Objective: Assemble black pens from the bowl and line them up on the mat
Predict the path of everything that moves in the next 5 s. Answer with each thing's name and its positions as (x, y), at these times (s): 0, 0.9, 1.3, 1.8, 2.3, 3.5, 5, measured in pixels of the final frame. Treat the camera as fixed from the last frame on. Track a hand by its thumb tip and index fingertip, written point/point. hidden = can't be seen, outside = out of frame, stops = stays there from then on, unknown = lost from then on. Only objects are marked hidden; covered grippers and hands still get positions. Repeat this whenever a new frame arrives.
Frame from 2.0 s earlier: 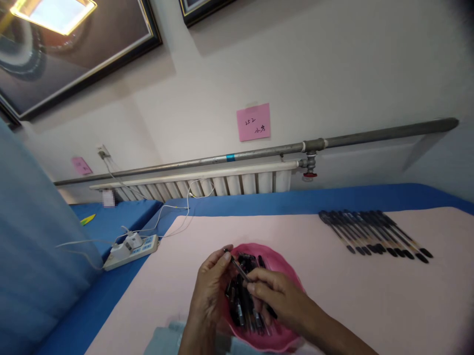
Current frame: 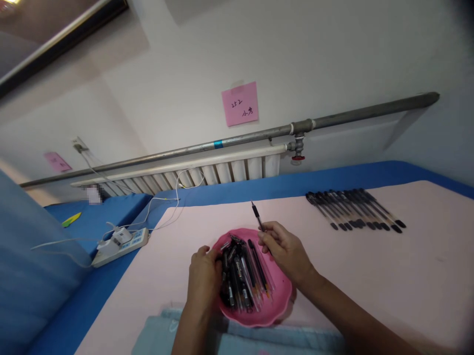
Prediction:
black pen: (262, 228) (261, 229) (260, 229) (259, 230) (259, 231) (240, 244) (236, 255)
left hand: (217, 263)/(226, 259) (224, 249)/(231, 244) (227, 249)/(232, 243) (227, 252)/(231, 247) (225, 250)/(228, 251) (219, 240)/(220, 238) (218, 238)/(212, 236)
right hand: (260, 232)/(259, 232) (260, 233)/(257, 233) (260, 234)/(256, 233) (259, 234)/(256, 234) (258, 236)/(255, 237) (250, 248)/(241, 246) (242, 261)/(238, 267)

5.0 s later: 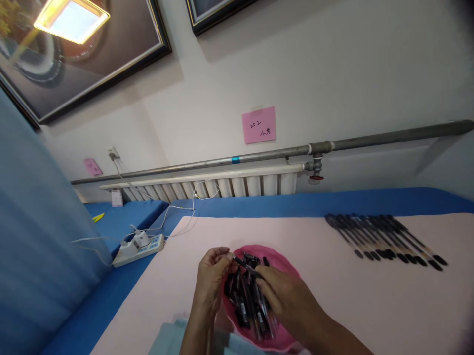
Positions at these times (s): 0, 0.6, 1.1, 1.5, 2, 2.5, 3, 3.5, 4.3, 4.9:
black pen: (252, 271) (251, 272) (251, 270) (252, 270) (251, 270) (252, 271) (251, 273) (252, 268) (226, 265) (227, 271)
left hand: (235, 251)/(228, 249) (237, 248)/(233, 255) (237, 249)/(235, 254) (237, 249)/(236, 253) (235, 248)/(236, 249) (237, 250)/(237, 254) (238, 250)/(238, 252) (241, 251)/(245, 251) (226, 245)/(230, 244) (238, 252)/(239, 257)
right hand: (258, 278)/(253, 285) (255, 277)/(250, 282) (256, 275)/(251, 282) (256, 275)/(251, 282) (255, 276)/(250, 283) (255, 276)/(251, 284) (252, 278)/(254, 287) (254, 272)/(256, 282) (277, 252)/(271, 256) (270, 267)/(261, 268)

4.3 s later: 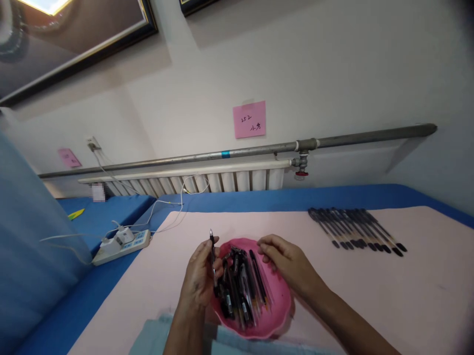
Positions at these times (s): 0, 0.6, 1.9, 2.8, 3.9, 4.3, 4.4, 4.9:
black pen: (213, 258) (214, 264) (248, 308) (267, 341) (376, 287) (376, 288) (378, 290) (372, 288)
pen cap: hidden hidden (291, 276) (261, 295) hidden hidden hidden hidden
left hand: (214, 239)/(217, 238) (226, 246)/(226, 250) (271, 307)/(267, 317) (268, 306)/(273, 315) unknown
right hand: (263, 244)/(258, 248) (256, 258)/(247, 260) (294, 267)/(284, 256) outside (402, 312)/(399, 320) (393, 300)/(396, 311) (392, 302)/(392, 311) (275, 258)/(274, 268)

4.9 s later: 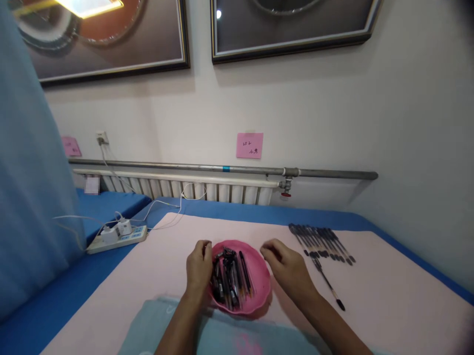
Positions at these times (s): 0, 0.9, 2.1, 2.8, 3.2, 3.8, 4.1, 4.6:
black pen with clear barrel: hidden hidden (226, 266) (232, 263) (229, 260) (236, 259) (236, 258) (232, 255)
pen ink refill: hidden hidden (266, 240) (252, 248) (247, 238) (260, 230) (259, 230) (238, 239)
left hand: (211, 243)/(215, 244) (224, 275)/(225, 277) (231, 255)/(234, 259) (242, 257)/(234, 268) (238, 253)/(234, 265) (242, 253)/(242, 266) (242, 253)/(241, 267) (231, 250)/(235, 261)
right hand: (264, 249)/(262, 257) (251, 250)/(249, 257) (276, 224)/(279, 229) (257, 231)/(260, 234) (244, 239)/(245, 244) (255, 230)/(256, 236) (256, 230)/(256, 236) (245, 241)/(242, 243)

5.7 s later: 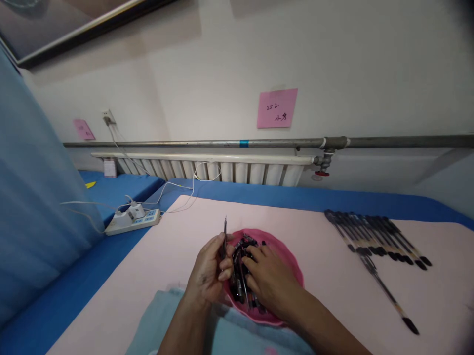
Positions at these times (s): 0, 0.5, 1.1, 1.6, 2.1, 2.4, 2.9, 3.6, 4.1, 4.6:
black pen with clear barrel: (224, 251) (227, 252) (247, 263) (252, 261) (247, 261) (246, 264) (243, 267) (215, 243) stops
black pen tip grip: hidden hidden (271, 227) (265, 237) (258, 240) hidden hidden hidden hidden hidden
left hand: (226, 231)/(231, 237) (228, 233)/(234, 238) (252, 248)/(258, 260) (259, 250)/(260, 264) (251, 244)/(255, 259) (252, 246)/(248, 259) (251, 248)/(246, 256) (211, 234)/(214, 230) stops
right hand: (247, 273)/(242, 267) (248, 270)/(240, 269) (277, 223)/(278, 227) (268, 233)/(271, 232) (259, 238)/(261, 233) (255, 245)/(256, 238) (248, 250)/(250, 242) (260, 268)/(255, 276) (247, 294)/(228, 286) (239, 282)/(227, 280)

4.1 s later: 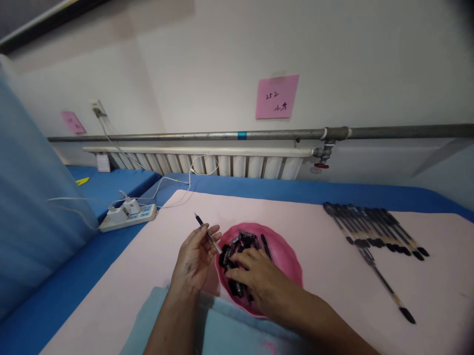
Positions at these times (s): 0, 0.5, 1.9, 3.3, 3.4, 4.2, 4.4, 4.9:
black pen with clear barrel: (210, 238) (212, 237) (214, 239) (228, 236) stops
left hand: (209, 227)/(208, 225) (211, 226)/(209, 225) (211, 227)/(212, 226) (227, 232)/(226, 228) (227, 233)/(226, 228) (231, 232)/(227, 231) stops
right hand: (245, 288)/(226, 281) (237, 276)/(225, 274) (246, 287)/(246, 300) (246, 251)/(247, 253) (247, 252)/(248, 255) (245, 253)/(245, 249) (250, 253)/(246, 258) (248, 254)/(246, 257)

